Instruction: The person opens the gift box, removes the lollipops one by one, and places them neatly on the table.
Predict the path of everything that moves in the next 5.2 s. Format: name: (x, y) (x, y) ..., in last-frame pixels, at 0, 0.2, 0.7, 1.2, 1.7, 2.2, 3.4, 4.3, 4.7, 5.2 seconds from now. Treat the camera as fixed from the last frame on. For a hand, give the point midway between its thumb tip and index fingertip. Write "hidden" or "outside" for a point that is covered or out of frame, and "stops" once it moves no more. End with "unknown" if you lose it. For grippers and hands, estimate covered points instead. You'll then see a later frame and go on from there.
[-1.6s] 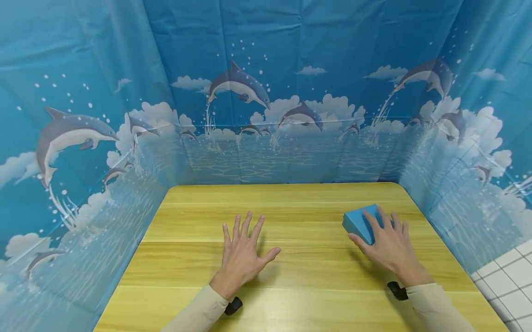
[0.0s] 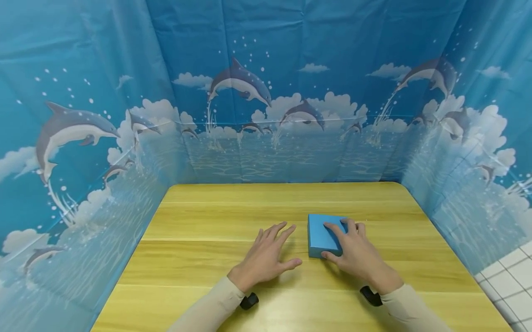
blue gift box lid: (328, 231) (320, 235) (303, 243) (294, 249) (289, 251) (289, 251) (290, 250) (290, 248) (290, 245) (289, 240)
blue gift box base: (327, 246) (319, 249) (303, 258) (294, 264) (291, 267) (291, 266) (292, 261) stops
left hand: (306, 242) (308, 243) (299, 248) (289, 254) (283, 258) (283, 258) (283, 257) (283, 255) (282, 252) (280, 247)
right hand: (331, 239) (323, 241) (308, 250) (299, 255) (295, 258) (303, 254) (305, 256) (306, 253) (306, 251) (305, 246)

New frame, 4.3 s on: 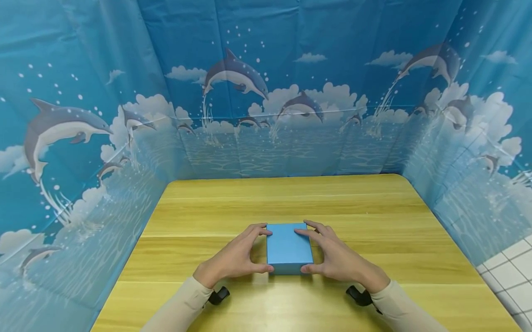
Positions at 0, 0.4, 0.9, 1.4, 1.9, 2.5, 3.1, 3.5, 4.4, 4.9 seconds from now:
blue gift box lid: (288, 243) (288, 241) (288, 236) (283, 232) (274, 229) (258, 222) (240, 216) (233, 212) (232, 218) (232, 222)
left hand: (282, 251) (281, 248) (279, 243) (275, 240) (266, 235) (251, 223) (233, 210) (227, 211) (227, 228) (229, 231)
right hand: (305, 248) (305, 246) (304, 241) (301, 238) (293, 231) (283, 221) (265, 214) (260, 212) (248, 228) (248, 230)

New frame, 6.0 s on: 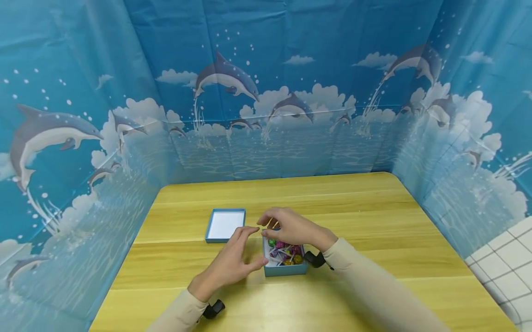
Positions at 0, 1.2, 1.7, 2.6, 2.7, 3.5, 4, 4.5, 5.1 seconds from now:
pink lollipop: (280, 245) hidden hidden (279, 246) (280, 244) (286, 229) (293, 223) (305, 223) (308, 219)
right hand: (268, 230) (281, 251) (279, 249) (284, 242) (286, 241) (298, 227) (309, 225) (322, 226) (326, 220)

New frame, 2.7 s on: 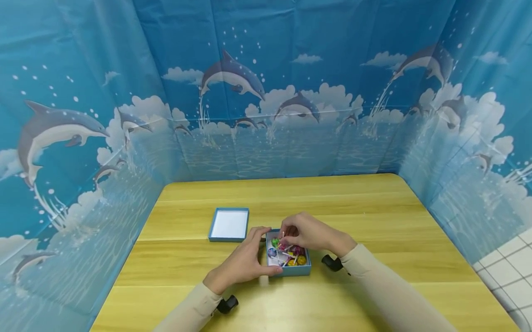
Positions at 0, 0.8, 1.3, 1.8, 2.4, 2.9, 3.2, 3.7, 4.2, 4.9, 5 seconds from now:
pink lollipop: (284, 244) (290, 230) (298, 224) (310, 224) (313, 220) stops
right hand: (290, 242) (303, 228) (314, 226) (327, 227) (330, 221) (326, 218) (327, 220) (328, 219) (325, 217) (305, 227) (302, 230)

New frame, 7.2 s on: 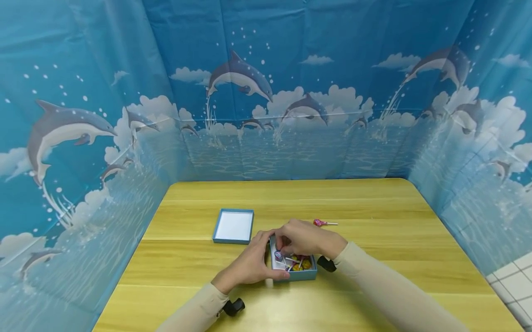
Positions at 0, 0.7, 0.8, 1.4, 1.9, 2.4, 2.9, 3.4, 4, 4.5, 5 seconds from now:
blue and white lollipop: (278, 255) (281, 245) (281, 245) (285, 241) (287, 238) (289, 233) (296, 231) (302, 230) (306, 230) (311, 228) (316, 230)
right hand: (289, 251) (290, 242) (290, 241) (291, 239) (293, 238) (297, 235) (302, 233) (310, 231) (313, 230) (317, 229) (323, 230)

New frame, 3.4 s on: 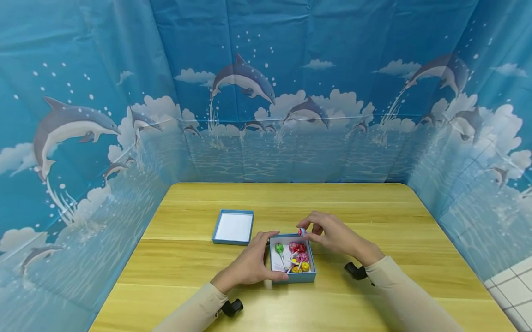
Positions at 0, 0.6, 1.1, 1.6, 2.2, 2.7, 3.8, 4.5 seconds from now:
blue and white lollipop: (303, 231) (306, 232) (311, 230) (316, 232) stops
right hand: (310, 233) (313, 232) (317, 231) (323, 232) stops

